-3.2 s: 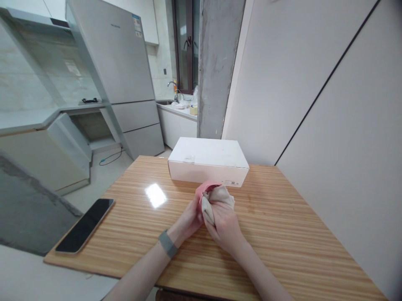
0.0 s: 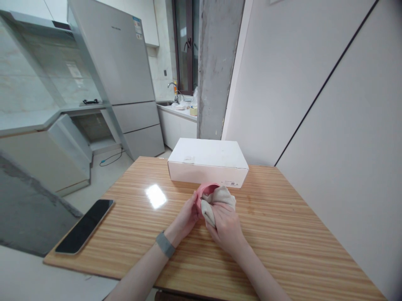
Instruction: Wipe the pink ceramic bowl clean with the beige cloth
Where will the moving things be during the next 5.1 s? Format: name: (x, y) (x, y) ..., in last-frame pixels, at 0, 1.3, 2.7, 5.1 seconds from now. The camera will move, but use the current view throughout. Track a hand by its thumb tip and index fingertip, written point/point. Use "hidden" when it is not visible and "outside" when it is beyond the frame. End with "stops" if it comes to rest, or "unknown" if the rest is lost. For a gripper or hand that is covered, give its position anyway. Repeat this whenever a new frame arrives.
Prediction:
left hand: (198, 193)/(209, 193) (197, 192)/(211, 192) (196, 190)/(213, 193) (205, 200)/(212, 198)
right hand: (207, 218)/(203, 211) (206, 219)/(203, 213) (203, 220)/(200, 209) (211, 211)/(208, 201)

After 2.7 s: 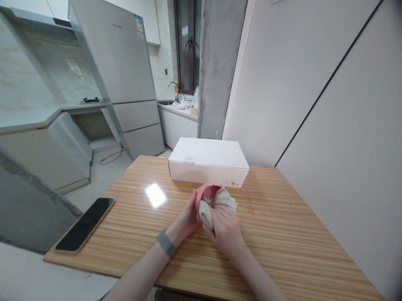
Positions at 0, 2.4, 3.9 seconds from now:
pink ceramic bowl: (207, 196) (214, 195) (216, 196)
left hand: (198, 190)/(214, 193) (206, 199)/(213, 198) (206, 201)/(215, 201)
right hand: (204, 219)/(202, 209) (212, 211)/(209, 201) (213, 210)/(211, 212)

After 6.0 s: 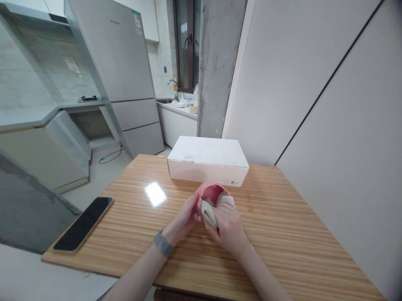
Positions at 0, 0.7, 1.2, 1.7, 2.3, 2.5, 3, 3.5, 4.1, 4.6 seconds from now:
right hand: (205, 218)/(206, 217) (211, 209)/(210, 208) (207, 218)/(208, 221) (213, 209)/(213, 214) (208, 221)/(206, 220) (208, 220)/(207, 220) (209, 214)/(208, 216) (207, 218)/(208, 219) (208, 216)/(208, 218) (210, 225)/(205, 215)

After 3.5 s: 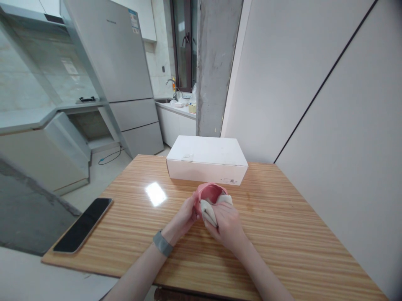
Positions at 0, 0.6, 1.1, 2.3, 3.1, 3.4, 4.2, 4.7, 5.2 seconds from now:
pink ceramic bowl: (211, 197) (210, 197) (206, 200) (207, 199) (201, 194) (203, 195) (208, 197) (208, 197) (213, 199)
beige cloth: (214, 208) (215, 209) (215, 209) (234, 192) (225, 199) (227, 197) (231, 196) (230, 195) (235, 196)
left hand: (199, 194)/(205, 203) (204, 199)/(207, 201) (200, 198)/(209, 193) (192, 189)/(208, 190) (196, 191)/(200, 186) (203, 198)/(200, 186) (198, 194)/(198, 182) (208, 204)/(197, 181) (208, 206)/(202, 186)
right hand: (207, 217)/(207, 218) (207, 215)/(207, 217) (209, 224)/(204, 214) (238, 190)/(231, 186) (226, 197)/(226, 188) (229, 195)/(228, 188) (232, 194)/(230, 188) stops

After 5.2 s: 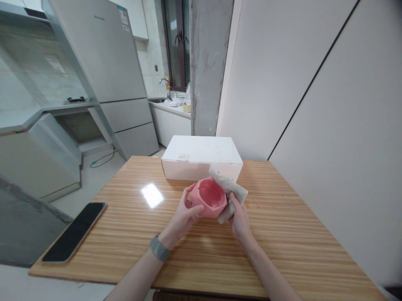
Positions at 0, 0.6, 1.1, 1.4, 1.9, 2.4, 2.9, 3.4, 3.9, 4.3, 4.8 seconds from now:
pink ceramic bowl: (209, 198) (203, 192) (210, 199) (211, 201) (201, 192) (210, 197) (207, 195) (209, 200) (211, 201) (205, 199) (209, 205)
left hand: (204, 205)/(197, 185) (198, 196)/(190, 184) (204, 204)/(203, 185) (207, 209)/(203, 184) (203, 201)/(192, 181) (197, 192)/(201, 183) (199, 197)/(200, 186) (206, 208)/(201, 187) (198, 197)/(201, 187) (197, 200)/(193, 186) (193, 193)/(202, 188)

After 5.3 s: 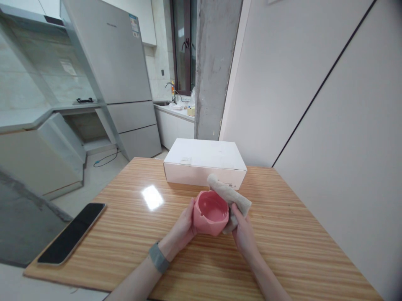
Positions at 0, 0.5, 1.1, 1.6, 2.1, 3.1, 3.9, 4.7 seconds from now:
pink ceramic bowl: (211, 212) (205, 202) (213, 212) (206, 203) (211, 208) (207, 203) (213, 214) (212, 210)
left hand: (196, 199)/(209, 198) (193, 196)/(203, 189) (205, 217)/(203, 194) (204, 212)/(193, 191) (198, 200)/(206, 192) (202, 209)/(195, 191) (207, 220)/(206, 194) (197, 202)/(199, 198)

